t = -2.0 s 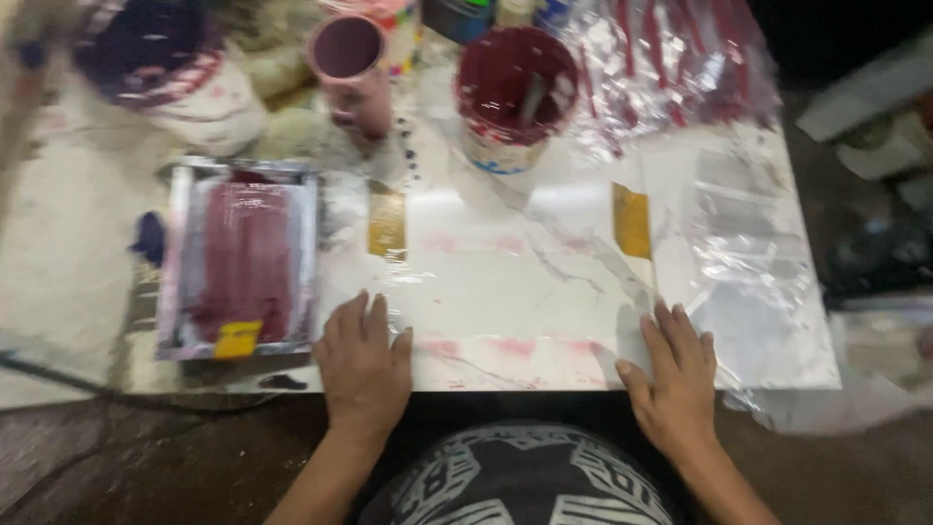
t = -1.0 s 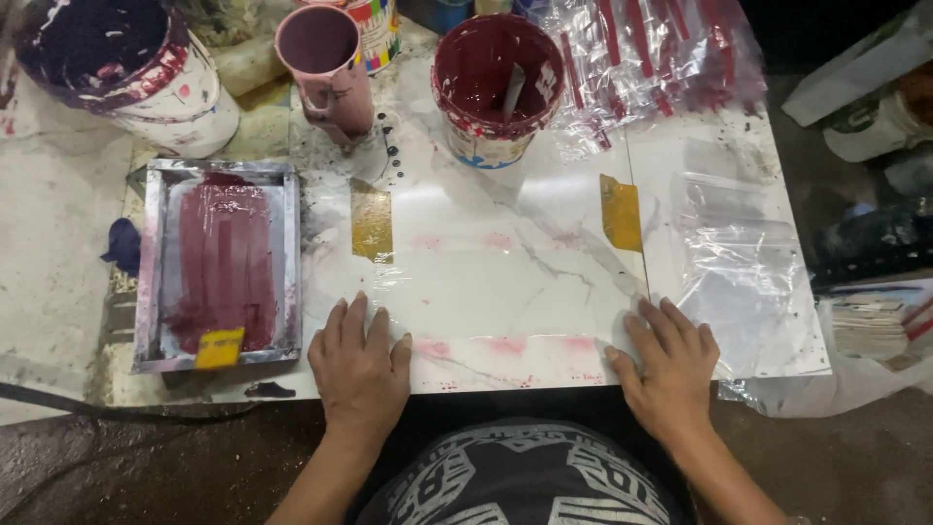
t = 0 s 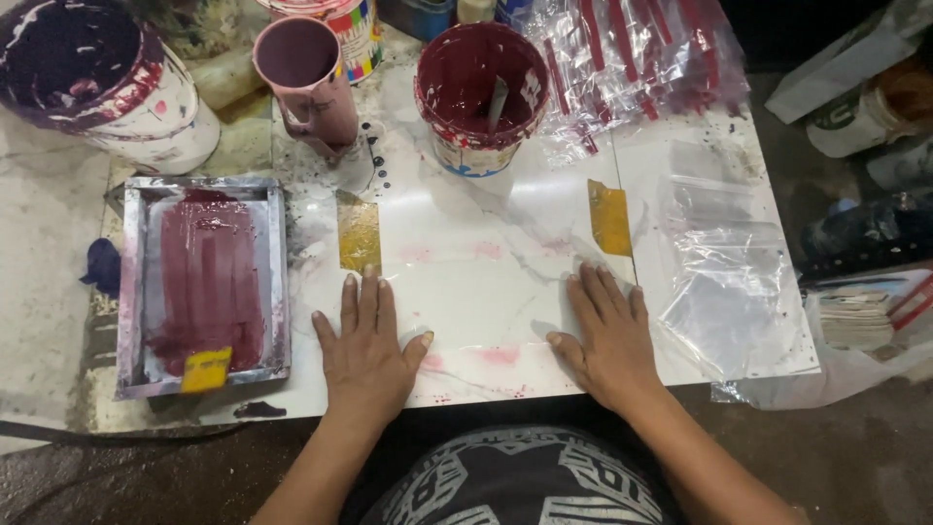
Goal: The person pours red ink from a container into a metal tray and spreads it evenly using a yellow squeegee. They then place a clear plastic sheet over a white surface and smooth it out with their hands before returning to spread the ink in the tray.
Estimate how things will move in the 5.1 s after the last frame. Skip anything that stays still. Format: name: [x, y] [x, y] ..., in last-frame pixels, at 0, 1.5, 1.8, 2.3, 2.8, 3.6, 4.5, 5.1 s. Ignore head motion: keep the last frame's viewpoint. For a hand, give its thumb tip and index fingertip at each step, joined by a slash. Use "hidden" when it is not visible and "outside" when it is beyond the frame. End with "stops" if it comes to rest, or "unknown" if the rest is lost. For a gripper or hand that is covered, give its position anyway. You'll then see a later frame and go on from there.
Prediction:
metal screen-printing frame with red ink: [204, 283] [204, 283] [204, 283] [204, 283] [204, 283] [204, 283] [200, 277] [391, 299]
yellow squeegee: [206, 370] [206, 370] [206, 370] [206, 370] [206, 370] [206, 370] [206, 370] [398, 394]
left hand: [427, 331]/[383, 286] [460, 336]/[406, 280] [461, 338]/[405, 279] [454, 334]/[394, 276] [434, 325]/[371, 270] [127, 310]/[106, 305] [139, 317]/[130, 320] [332, 328]/[313, 328]
right hand: [550, 330]/[571, 282] [556, 309]/[592, 268] [554, 309]/[591, 268] [566, 308]/[601, 266] [567, 309]/[601, 265] [366, 330]/[366, 316] [269, 303]/[294, 316] [459, 324]/[480, 340]

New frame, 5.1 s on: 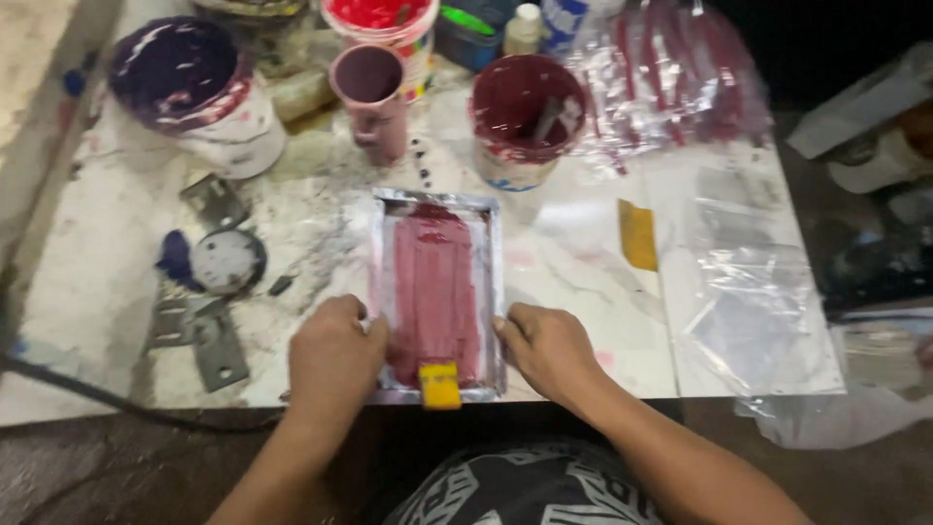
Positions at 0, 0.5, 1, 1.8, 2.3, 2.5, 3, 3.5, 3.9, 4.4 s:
metal screen-printing frame with red ink: [436, 296] [582, 300] [597, 302] [607, 306] stops
yellow squeegee: [439, 385] [582, 382] [604, 382] [611, 390] stops
left hand: [377, 322]/[359, 322] [528, 321]/[513, 325] [542, 325]/[525, 323] [542, 327]/[528, 333] [535, 329]/[522, 337] [540, 330]/[525, 340] stops
right hand: [497, 323]/[515, 341] [642, 336]/[645, 354] [662, 339]/[656, 346] [680, 381]/[669, 360] [672, 393]/[668, 363] stops

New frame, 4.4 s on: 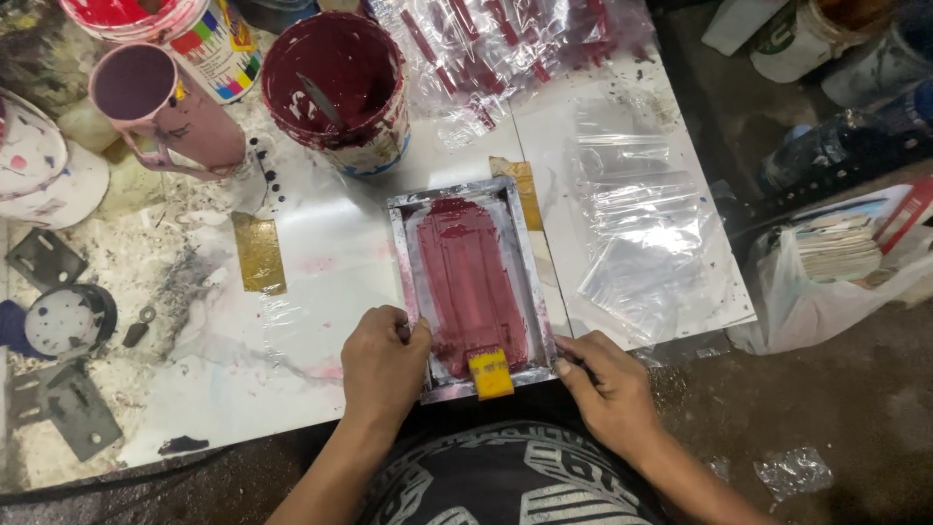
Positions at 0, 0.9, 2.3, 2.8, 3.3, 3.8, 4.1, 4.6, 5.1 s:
yellow squeegee: [490, 373] [490, 373] [490, 373] [490, 373] [490, 373] [490, 373] [490, 373] [490, 373] [486, 351]
left hand: [418, 324]/[411, 334] [421, 325]/[412, 335] [421, 324]/[411, 331] [420, 325]/[410, 331] [422, 324]/[410, 330] [432, 326]/[411, 279] [466, 361]/[412, 277] [451, 403]/[415, 275] [449, 400]/[414, 277]
right hand: [562, 366]/[557, 335] [563, 365]/[557, 334] [560, 366]/[556, 336] [561, 367]/[555, 336] [555, 364]/[552, 321] [550, 363]/[544, 326] [540, 354]/[538, 327] [514, 369]/[519, 332] [481, 352]/[490, 351]

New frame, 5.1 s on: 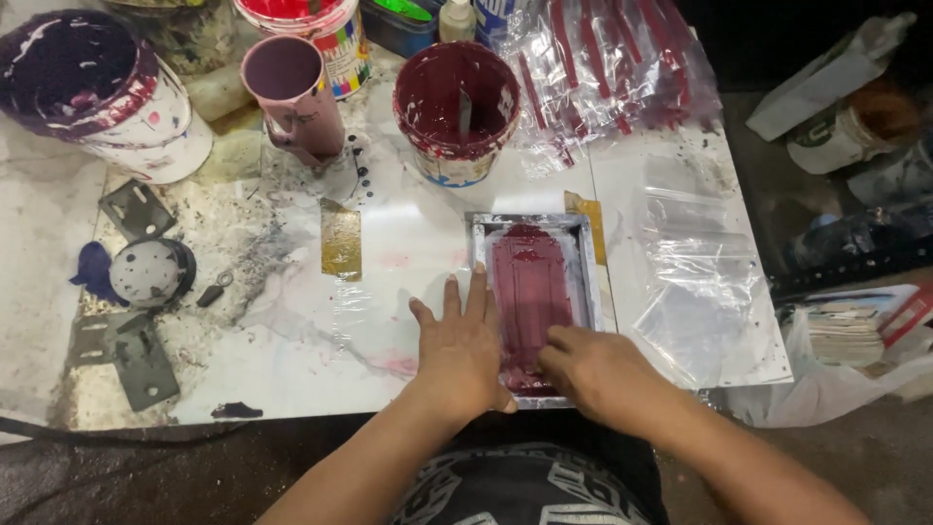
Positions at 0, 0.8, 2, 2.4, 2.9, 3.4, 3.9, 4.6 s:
yellow squeegee: [547, 370] [517, 270] [537, 235] [531, 234] [546, 339] [524, 245] [521, 233] [537, 375]
right hand: [544, 370]/[552, 371] [515, 276]/[516, 276] [540, 237]/[545, 232] [533, 239]/[538, 234] [545, 341]/[551, 337] [529, 245]/[531, 246] [530, 237]/[530, 230] [560, 377]/[547, 372]

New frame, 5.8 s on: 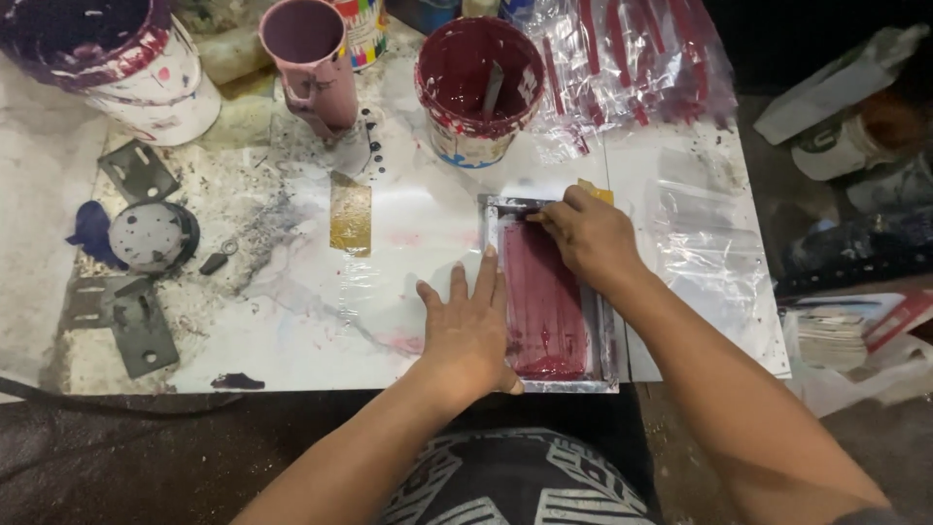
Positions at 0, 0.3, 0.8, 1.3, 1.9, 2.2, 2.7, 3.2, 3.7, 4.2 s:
yellow squeegee: [539, 217] [542, 321] [558, 216] [542, 222] [562, 362] [561, 327] [541, 230] [543, 216] [550, 348] [557, 374]
right hand: [542, 219]/[545, 218] [560, 331]/[556, 324] [567, 219]/[565, 216] [548, 226]/[550, 223] [562, 367]/[564, 367] [571, 329]/[556, 329] [546, 233]/[545, 230] [550, 224]/[553, 219] [557, 347]/[560, 352] [559, 379]/[559, 377]

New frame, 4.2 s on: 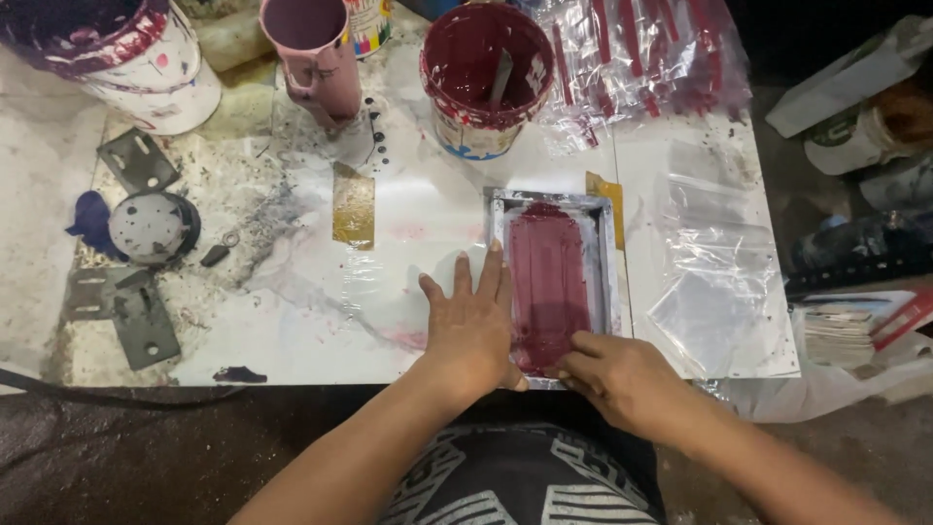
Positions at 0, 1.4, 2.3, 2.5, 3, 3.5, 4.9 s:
yellow squeegee: [563, 370] [548, 226] [559, 324] [567, 238] [545, 228] [543, 258] [554, 380]
left hand: [523, 390]/[507, 266] [519, 388]/[504, 273] [517, 390]/[504, 275] [519, 389]/[504, 274] [520, 389]/[504, 272] [520, 389]/[504, 270] [514, 297]/[483, 293]
right hand: [564, 376]/[564, 374] [554, 234]/[555, 231] [570, 332]/[564, 322] [572, 247]/[570, 239] [558, 233]/[554, 231] [549, 262]/[547, 259] [639, 292]/[637, 294]

